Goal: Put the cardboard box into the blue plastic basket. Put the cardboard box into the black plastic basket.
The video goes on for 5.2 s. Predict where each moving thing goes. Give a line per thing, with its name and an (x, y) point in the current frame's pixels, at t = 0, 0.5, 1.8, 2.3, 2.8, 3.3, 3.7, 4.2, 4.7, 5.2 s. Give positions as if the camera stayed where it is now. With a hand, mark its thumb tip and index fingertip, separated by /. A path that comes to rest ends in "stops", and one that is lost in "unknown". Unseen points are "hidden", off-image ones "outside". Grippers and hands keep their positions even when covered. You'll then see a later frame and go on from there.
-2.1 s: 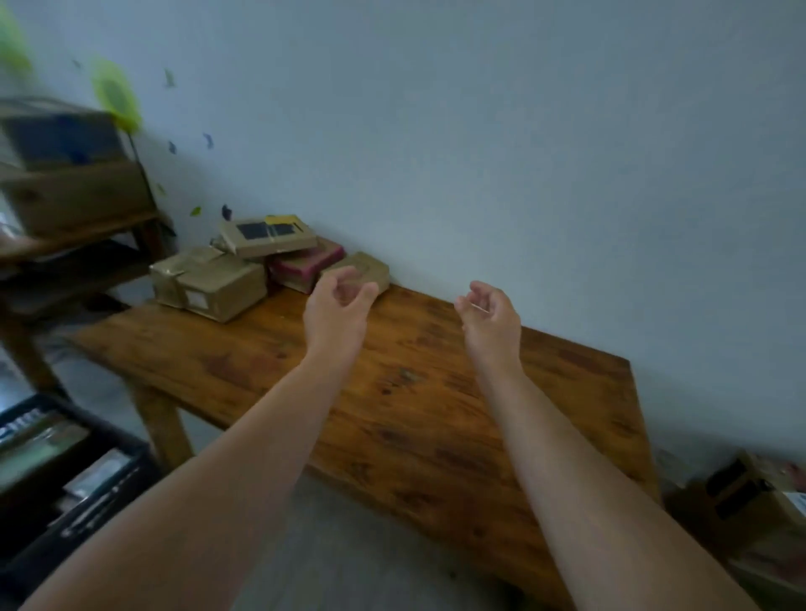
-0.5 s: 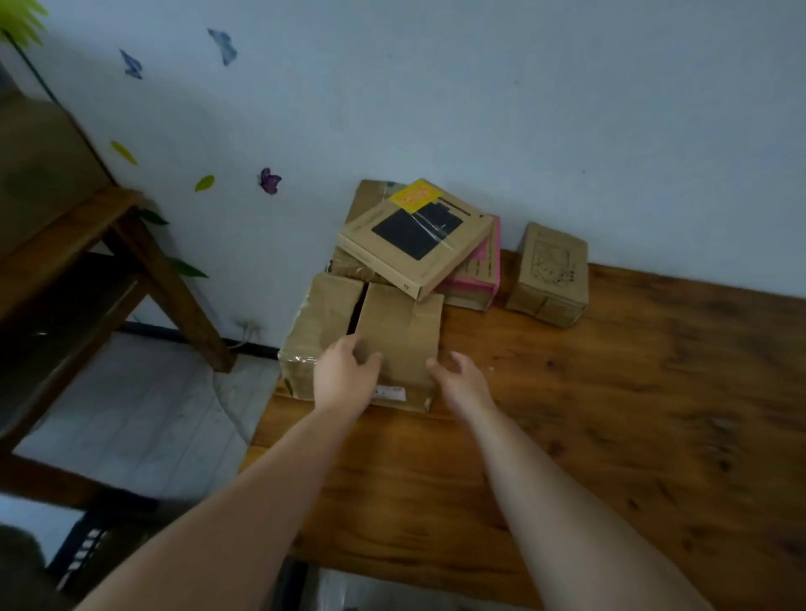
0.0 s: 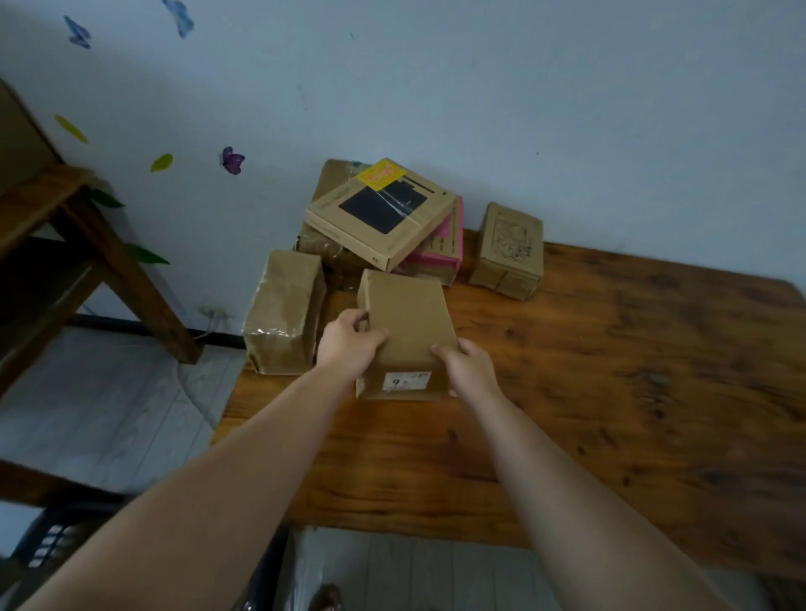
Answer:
small cardboard box with handwriting and white label: (404, 334) (479, 360) (502, 352) (555, 374) outside outside outside outside outside outside
left hand: (386, 326)/(364, 309) (467, 331)/(439, 332) (473, 331)/(457, 330) (534, 327)/(517, 312) (748, 372)/(735, 389) outside outside outside outside outside
right hand: (431, 341)/(439, 341) (512, 345)/(516, 345) (548, 358)/(540, 339) (605, 389)/(593, 351) outside outside outside outside outside outside

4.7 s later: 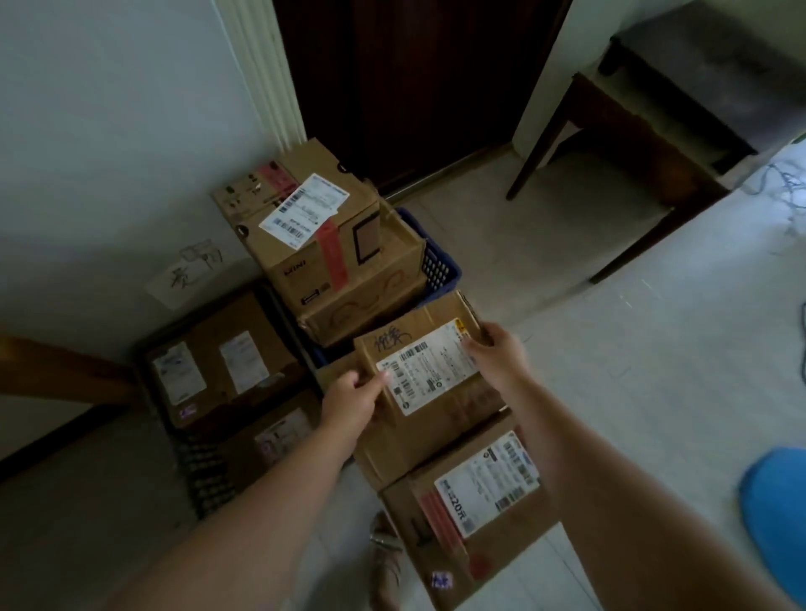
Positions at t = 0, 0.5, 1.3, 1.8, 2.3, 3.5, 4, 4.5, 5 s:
right hand: (465, 337)/(466, 326) (473, 336)/(489, 308) unknown

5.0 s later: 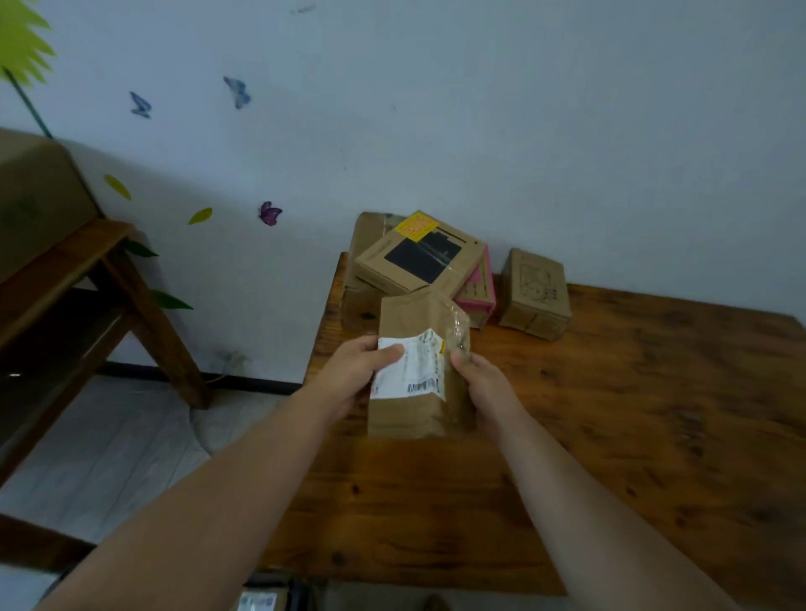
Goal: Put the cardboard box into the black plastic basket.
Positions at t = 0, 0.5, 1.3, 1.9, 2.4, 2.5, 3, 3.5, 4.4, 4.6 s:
narrow cardboard box wrapped in clear tape: (419, 365) (526, 381) outside outside outside outside outside outside (717, 510) (733, 506)
left hand: (400, 351)/(404, 349) (512, 362)/(513, 356) outside outside outside outside outside outside (696, 505)/(685, 507) (709, 502)/(700, 503)
right hand: (449, 350)/(438, 355) (559, 374)/(557, 372) outside outside outside outside outside outside (724, 509)/(709, 505) (745, 510)/(728, 504)

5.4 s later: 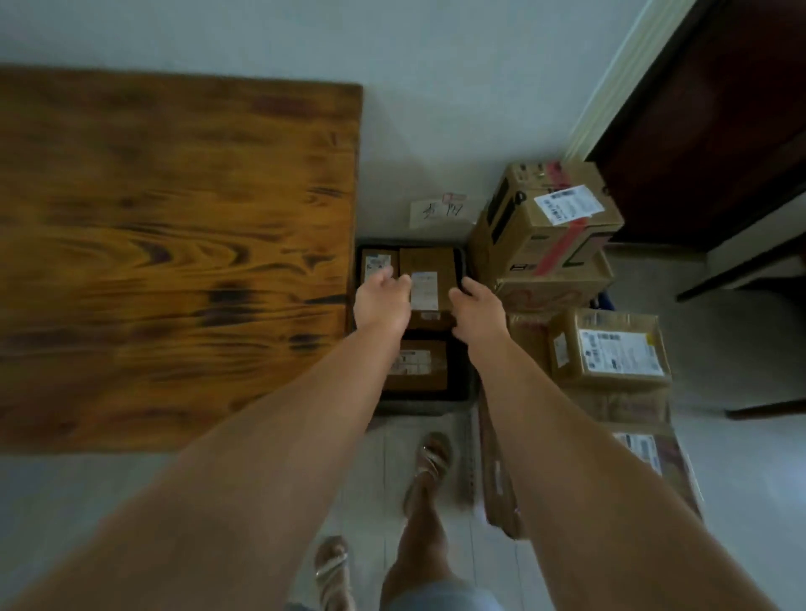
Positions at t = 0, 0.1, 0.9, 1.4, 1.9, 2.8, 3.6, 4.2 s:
left hand: (401, 274)/(386, 264) (394, 270)/(379, 251) outside outside outside outside outside outside
right hand: (451, 292)/(461, 277) (446, 295)/(456, 277) outside outside outside outside outside outside

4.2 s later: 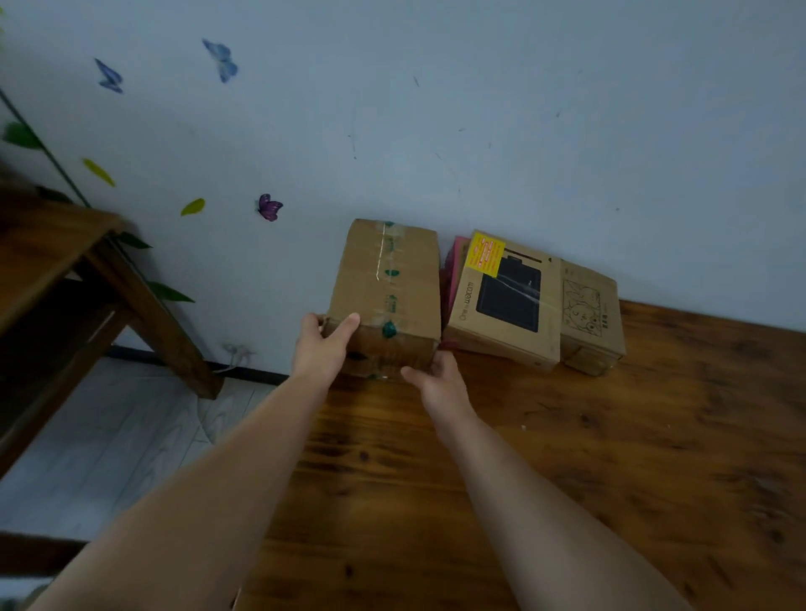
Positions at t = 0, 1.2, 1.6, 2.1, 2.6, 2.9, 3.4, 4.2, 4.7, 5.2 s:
large cardboard box with green-printed tape: (387, 297) (490, 419) (483, 442) (455, 405) (465, 370) (476, 434) (487, 448) (543, 371) (702, 509) outside
left hand: (353, 310)/(336, 322) (528, 499)/(444, 379) (503, 542)/(408, 381) (395, 429)/(379, 394) (382, 466)/(376, 416) (381, 488)/(384, 446) (413, 582)/(395, 447) (527, 549)/(465, 442) (743, 544)/(642, 392) outside
right hand: (402, 366)/(419, 351) (636, 503)/(655, 435) (627, 466)/(604, 402) (598, 485)/(594, 422) (627, 532)/(634, 431) (670, 547)/(645, 440) (683, 522)/(642, 461) (594, 518)/(650, 430) outside outside

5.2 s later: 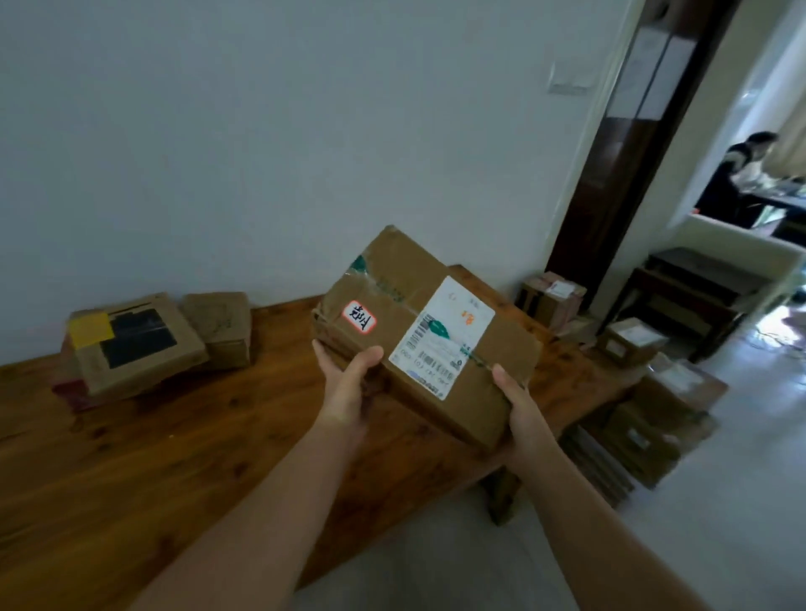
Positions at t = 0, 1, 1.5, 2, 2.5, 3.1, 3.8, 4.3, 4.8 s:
large cardboard box with green-printed tape: (426, 336) (556, 286) (606, 271) (581, 296) (541, 358) (538, 398) (525, 400) (525, 402) (527, 407)
left hand: (385, 353)/(325, 332) (500, 261)/(502, 275) (565, 258)/(569, 271) (542, 298)/(539, 306) (509, 360)/(507, 373) (508, 404)/(501, 413) (498, 402)/(491, 412) (497, 408)/(495, 415) (499, 415)/(498, 418)
right hand: (485, 369)/(496, 368) (603, 289)/(604, 291) (640, 266)/(635, 268) (605, 280)/(598, 279) (559, 339)/(558, 339) (553, 380)/(553, 378) (539, 388)/(541, 381) (539, 394)/(536, 384) (539, 399)/(540, 391)

